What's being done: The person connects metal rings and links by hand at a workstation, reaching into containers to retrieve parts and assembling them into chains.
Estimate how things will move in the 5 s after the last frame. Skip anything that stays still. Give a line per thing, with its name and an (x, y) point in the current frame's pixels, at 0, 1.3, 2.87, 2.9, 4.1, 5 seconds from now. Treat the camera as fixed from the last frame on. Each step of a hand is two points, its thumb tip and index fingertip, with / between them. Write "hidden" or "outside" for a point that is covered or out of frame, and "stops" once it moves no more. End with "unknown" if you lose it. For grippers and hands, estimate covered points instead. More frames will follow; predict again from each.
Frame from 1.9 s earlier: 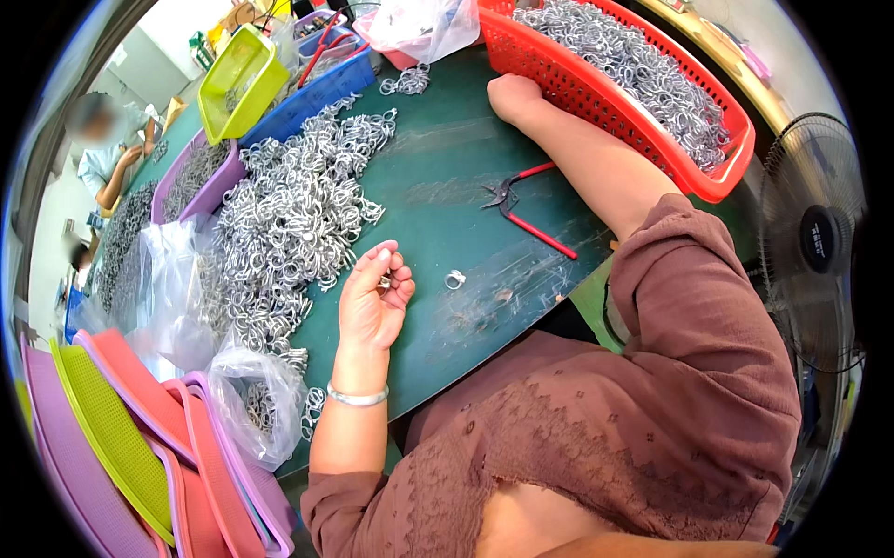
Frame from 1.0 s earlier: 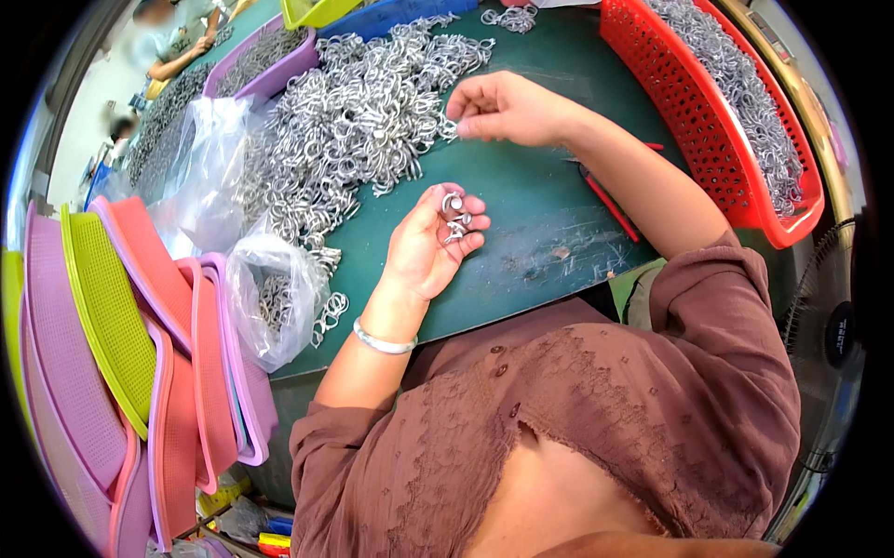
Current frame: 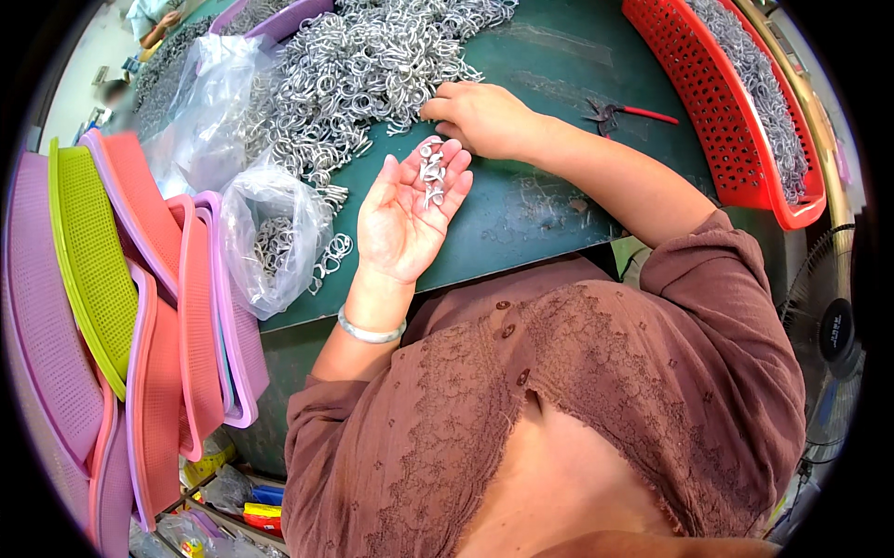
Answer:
small handful of metal rings: (432, 172) (309, 121) hidden hidden hidden hidden
tangled cluster of silver rings: hidden hidden hidden hidden (469, 137) (490, 122)
left hand: (388, 157)/(435, 141) (282, 100)/(304, 93) (432, 118)/(434, 102) (431, 118)/(432, 103) (455, 171)/(440, 148) (484, 140)/(455, 121)
right hand: (445, 128)/(430, 116) (449, 112)/(437, 76) (499, 80)/(496, 77) (502, 76)/(500, 73) (487, 125)/(465, 97) (518, 121)/(518, 97)

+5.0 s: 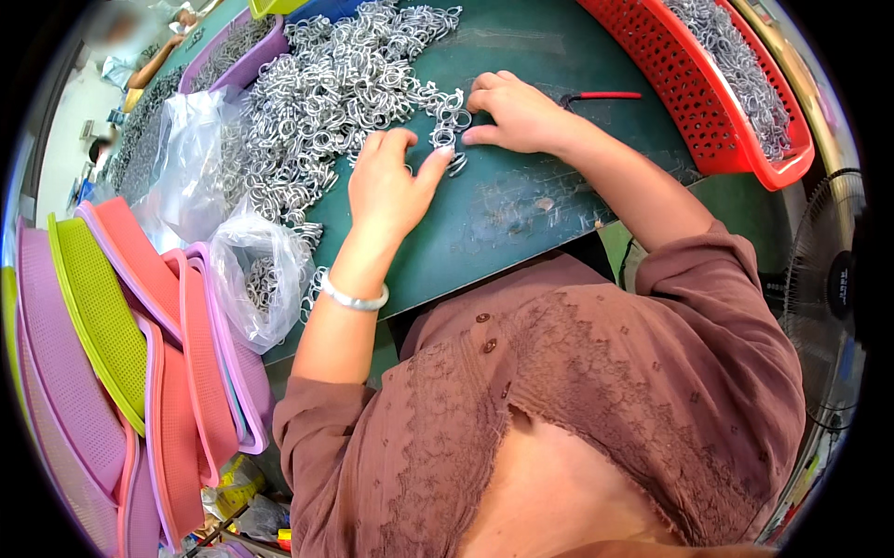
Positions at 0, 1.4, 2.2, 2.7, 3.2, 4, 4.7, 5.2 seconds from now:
single silver ring: (462, 119) (521, 92) (515, 105) (512, 114) stops
tangled cluster of silver rings: (446, 137) (502, 134) (477, 142) (444, 182) (420, 215) (442, 190) (470, 180) (442, 142)
small clump of silver rings: hidden hidden hidden hidden hidden (403, 221) (419, 228) (433, 234)
left hand: (440, 156)/(411, 142) (466, 149)/(467, 113) (469, 153)/(466, 132) (456, 195)/(432, 166) (424, 257)/(379, 196) (408, 235)/(398, 205) (448, 193)/(433, 173) (419, 151)/(424, 152)
right hand: (476, 130)/(473, 105) (527, 90)/(517, 78) (500, 152)/(491, 130) (490, 183)/(484, 162) (450, 209)/(443, 194) (469, 182)/(461, 172) (464, 151)/(454, 159) (472, 155)/(465, 152)

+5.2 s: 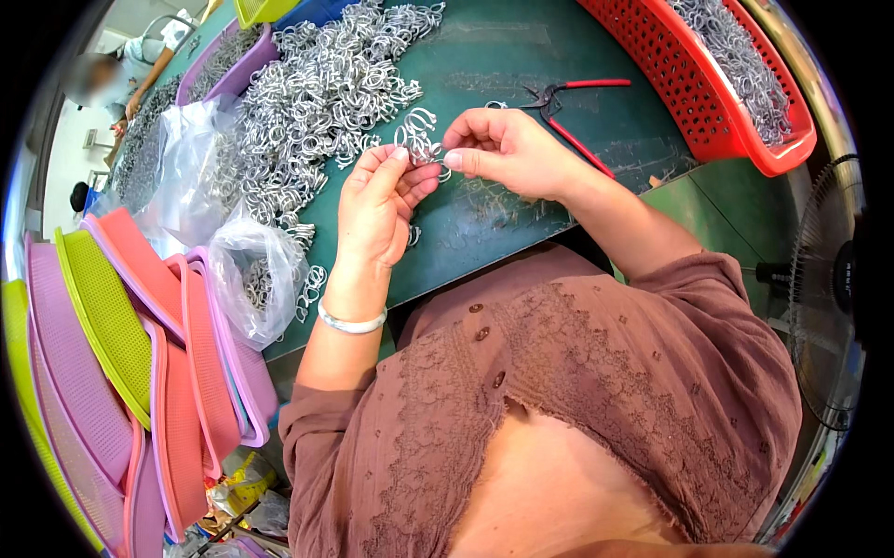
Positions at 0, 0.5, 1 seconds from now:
right hand: (451, 152)/(446, 149) (452, 141)/(448, 137) (443, 134)/(452, 143)

